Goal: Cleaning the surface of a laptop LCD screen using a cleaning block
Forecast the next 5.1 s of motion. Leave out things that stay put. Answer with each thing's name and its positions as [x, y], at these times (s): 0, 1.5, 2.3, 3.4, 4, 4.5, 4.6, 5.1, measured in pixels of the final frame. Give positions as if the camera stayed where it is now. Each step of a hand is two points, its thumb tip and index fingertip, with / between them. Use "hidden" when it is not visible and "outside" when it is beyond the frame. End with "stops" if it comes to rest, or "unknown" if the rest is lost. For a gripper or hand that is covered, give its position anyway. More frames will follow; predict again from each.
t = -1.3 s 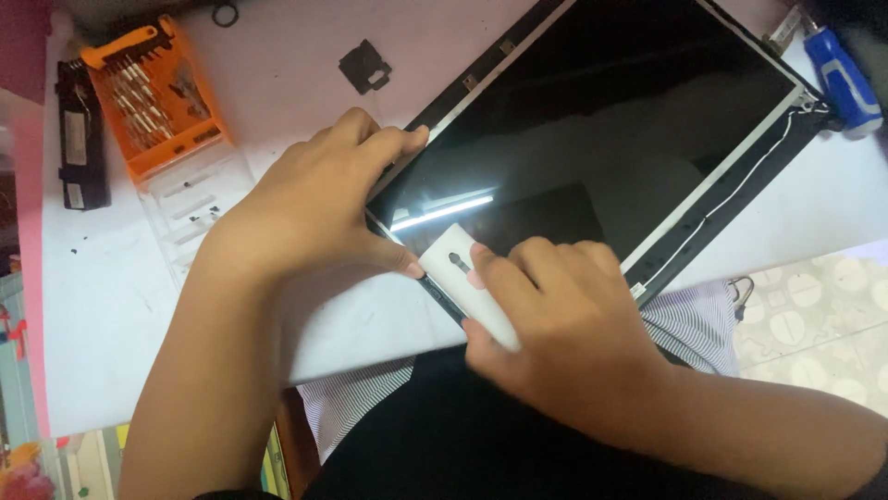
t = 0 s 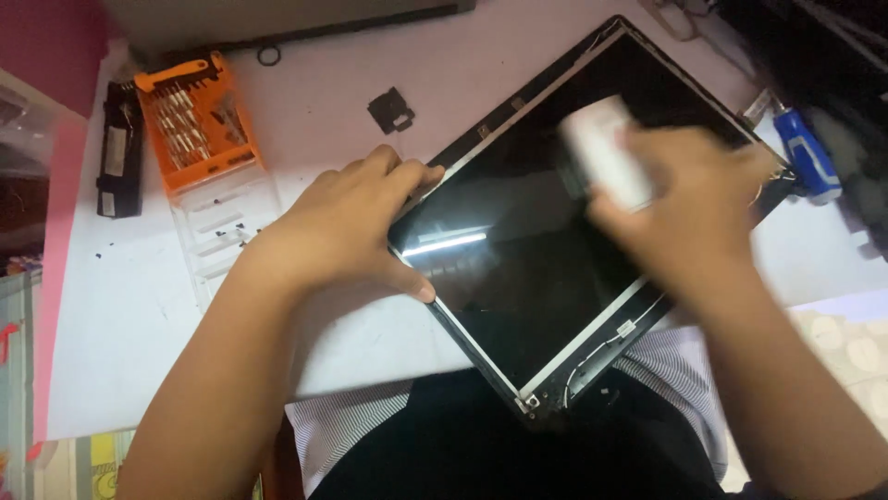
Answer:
white cleaning block: [608, 153] [461, 210] [591, 130] [462, 270] [669, 120] [709, 75] [702, 79] [701, 82]
laptop LCD screen assembly: [576, 215] [584, 219] [580, 220] [579, 219] [586, 212] [586, 213] [582, 216] [554, 216]
left hand: [426, 304]/[437, 175] [423, 305]/[443, 172] [431, 297]/[435, 176] [423, 298]/[430, 181] [434, 291]/[436, 176] [433, 287]/[440, 175] [429, 284]/[436, 171] [397, 252]/[392, 174]
right hand: [598, 198]/[622, 139] [472, 245]/[467, 190] [585, 176]/[591, 110] [470, 301]/[469, 254] [656, 154]/[678, 106] [721, 73]/[728, 45] [715, 81]/[718, 46] [728, 72]/[710, 60]

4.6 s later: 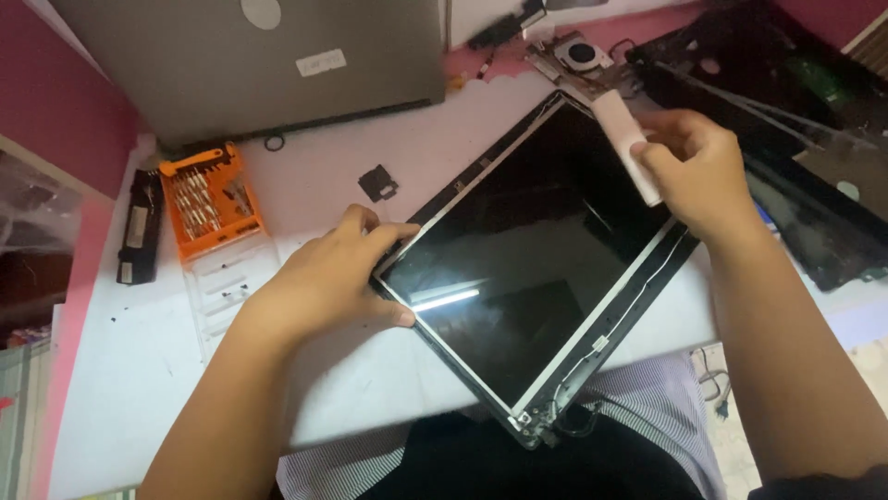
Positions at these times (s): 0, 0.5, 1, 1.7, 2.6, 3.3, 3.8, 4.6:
white cleaning block: [629, 146] [624, 149] [604, 95] [604, 104] stops
laptop LCD screen assembly: [538, 260] [515, 261] [513, 261] [513, 260] [505, 259] [506, 261] [507, 260] [510, 252]
left hand: [409, 326]/[413, 229] [380, 298]/[376, 233] [406, 277]/[367, 242] [412, 289]/[366, 244] [393, 323]/[369, 231] [410, 297]/[350, 250] [384, 221]/[347, 236] [343, 187]/[317, 185]
right hand: [638, 147]/[637, 121] [641, 141]/[630, 132] [609, 103]/[613, 77] [555, 163]/[598, 156] [547, 160]/[604, 143] [516, 179]/[523, 135] [489, 215]/[470, 160] [561, 99]/[587, 78]

